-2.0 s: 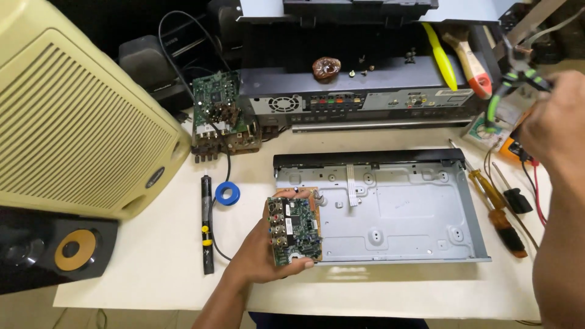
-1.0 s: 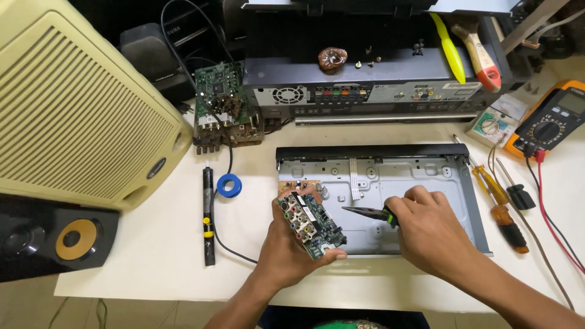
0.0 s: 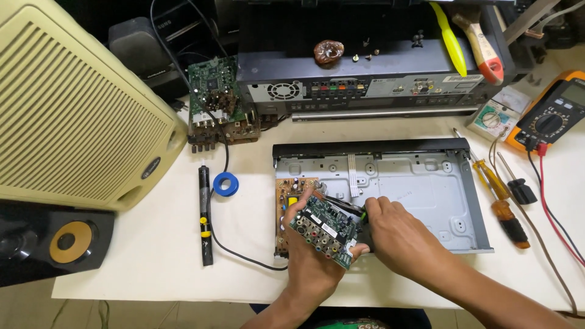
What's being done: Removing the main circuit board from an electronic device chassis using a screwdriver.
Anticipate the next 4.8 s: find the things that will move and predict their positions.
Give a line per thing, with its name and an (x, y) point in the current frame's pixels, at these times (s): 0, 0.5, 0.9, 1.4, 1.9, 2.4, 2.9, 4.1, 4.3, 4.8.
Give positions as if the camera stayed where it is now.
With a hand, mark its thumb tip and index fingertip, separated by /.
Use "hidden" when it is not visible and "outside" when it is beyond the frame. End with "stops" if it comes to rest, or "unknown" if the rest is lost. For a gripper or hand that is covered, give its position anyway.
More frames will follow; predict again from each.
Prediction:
left hand: (366, 247)/(304, 196) (366, 247)/(306, 200) (366, 250)/(310, 204) stops
right hand: (375, 228)/(374, 223) (368, 237)/(370, 223) (367, 238)/(369, 222) (361, 244)/(365, 221) (374, 236)/(370, 223) (374, 236)/(371, 224) (371, 238)/(367, 225) (366, 241)/(368, 228) (364, 244)/(367, 227) (363, 246)/(366, 227)

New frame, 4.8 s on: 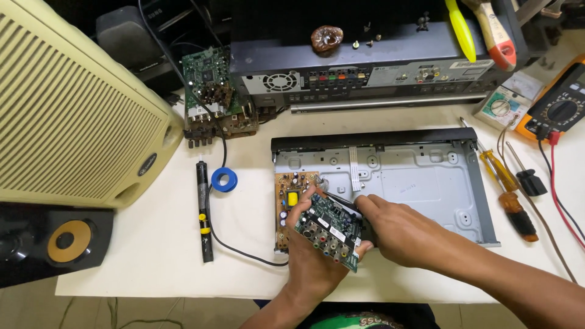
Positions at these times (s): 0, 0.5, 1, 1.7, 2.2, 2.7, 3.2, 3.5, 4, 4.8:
needle-nose pliers with green and black handles: (354, 207) (354, 207) (356, 207) (351, 202) (348, 200) (351, 203) (350, 202) (349, 202) (352, 204) (363, 195)
right hand: (364, 242)/(367, 223) (370, 240)/(368, 216) (381, 232)/(371, 222) (361, 250)/(367, 213) (362, 243)/(361, 203) (360, 254)/(365, 212) (356, 246)/(364, 211) (358, 247)/(363, 213) (364, 231)/(361, 216) (380, 215)/(372, 205)

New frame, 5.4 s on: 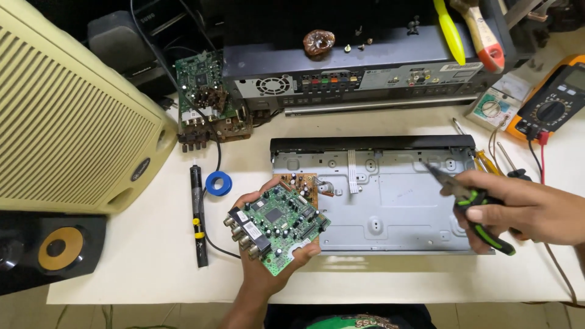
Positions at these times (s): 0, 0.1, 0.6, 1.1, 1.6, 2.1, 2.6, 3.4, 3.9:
green main circuit board with RCA jacks: (277, 228) (278, 225) (294, 221) (293, 218) (292, 221) (290, 218) (292, 212) (302, 194) (294, 160)
needle-nose pliers with green and black handles: (468, 199) (494, 185) (544, 67) (513, 29) stops
left hand: (314, 245)/(264, 192) (316, 243)/(268, 189) (327, 241)/(280, 188) (328, 239)/(281, 187) (326, 239)/(280, 188) (324, 237)/(279, 187) (321, 238)/(284, 178) (328, 229)/(290, 159) (307, 201)/(290, 112)
right hand: (467, 213)/(450, 203) (499, 200)/(476, 166) (530, 88)/(551, 66) (499, 74)/(513, 42) (513, 68)/(496, 53) (530, 67)/(517, 52) (522, 185)/(520, 166) (514, 61)/(514, 45) (398, 264)/(393, 245)

